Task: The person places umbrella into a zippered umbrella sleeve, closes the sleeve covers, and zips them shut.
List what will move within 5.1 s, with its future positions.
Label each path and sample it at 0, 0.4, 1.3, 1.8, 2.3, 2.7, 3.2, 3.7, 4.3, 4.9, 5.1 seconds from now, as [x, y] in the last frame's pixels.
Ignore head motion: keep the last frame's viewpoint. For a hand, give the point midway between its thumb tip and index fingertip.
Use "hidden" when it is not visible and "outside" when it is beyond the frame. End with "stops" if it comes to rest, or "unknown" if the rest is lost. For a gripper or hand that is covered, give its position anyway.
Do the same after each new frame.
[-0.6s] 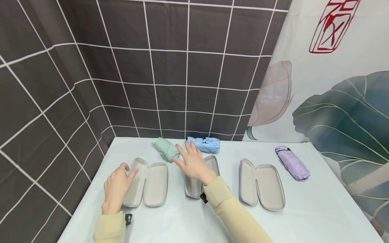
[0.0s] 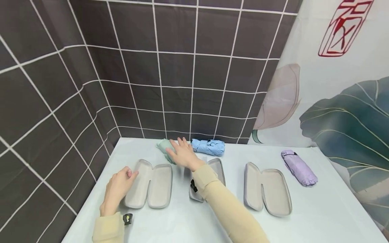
mint green folded umbrella: [168, 149] [168, 149] [170, 151] [170, 150] [170, 149] [169, 151] [166, 162] [160, 177] [161, 183] [160, 186] [160, 186]
right hand: [170, 144] [165, 143] [170, 150] [170, 152] [169, 150] [169, 151] [168, 160] [164, 173] [166, 180] [162, 183] [161, 183]

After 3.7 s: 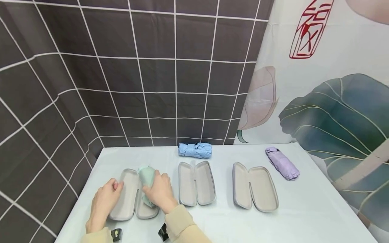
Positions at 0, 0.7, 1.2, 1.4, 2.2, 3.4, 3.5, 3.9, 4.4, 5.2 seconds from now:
mint green folded umbrella: [148, 185] [149, 191] [149, 194] [149, 195] [150, 195] stops
pale green zippered umbrella case: [136, 194] [136, 194] [136, 194] [136, 194] [136, 194] [136, 194] [138, 195] [139, 194] [140, 194] [146, 193]
left hand: [120, 187] [120, 187] [121, 186] [121, 187] [119, 188] [123, 184] [124, 182] [127, 180] [132, 178] [145, 178]
right hand: [152, 180] [154, 187] [150, 191] [149, 191] [148, 190] [163, 182] [163, 183] stops

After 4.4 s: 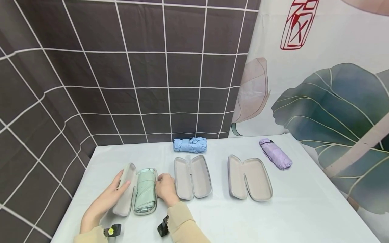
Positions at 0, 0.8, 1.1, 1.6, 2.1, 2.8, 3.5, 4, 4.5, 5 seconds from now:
pale green zippered umbrella case: [136, 191] [142, 190] [143, 190] stops
left hand: [126, 176] [140, 175] [145, 176] [151, 177] [153, 180] [153, 182] [154, 182] [146, 179] [140, 181] [134, 184]
right hand: [158, 181] [158, 181] [159, 181] [159, 182] [159, 183] [159, 183] [159, 182] [152, 178] [149, 189] [148, 192]

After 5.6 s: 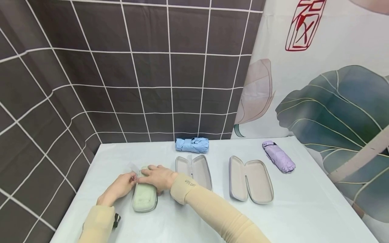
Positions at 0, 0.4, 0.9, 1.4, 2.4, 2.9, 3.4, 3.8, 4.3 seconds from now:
left hand: [138, 183] [137, 185] [135, 190] [131, 194] [120, 202] stops
right hand: [149, 190] [149, 190] [148, 191] [146, 191] [143, 193] [142, 187] [142, 188] [141, 191] [138, 190]

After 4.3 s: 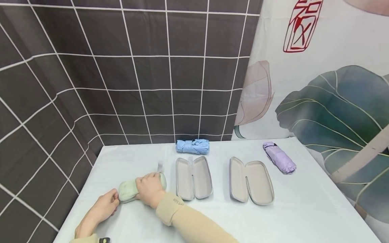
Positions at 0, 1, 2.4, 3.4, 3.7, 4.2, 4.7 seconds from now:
left hand: [119, 202] [128, 196] [130, 191] stops
right hand: [139, 191] [141, 188] [144, 187] [139, 187] [140, 188] [136, 182] [141, 181]

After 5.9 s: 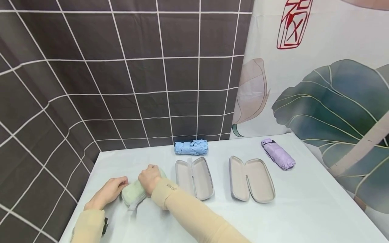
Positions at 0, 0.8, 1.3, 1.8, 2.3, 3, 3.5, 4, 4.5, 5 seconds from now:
left hand: [128, 188] [122, 190] [124, 188] [125, 191] [124, 194] [126, 191] [131, 187] [138, 183] [133, 178] [134, 172]
right hand: [149, 187] [147, 187] [149, 188] [150, 187] [151, 190] [144, 195] [139, 193] [143, 189] [148, 194] [158, 179]

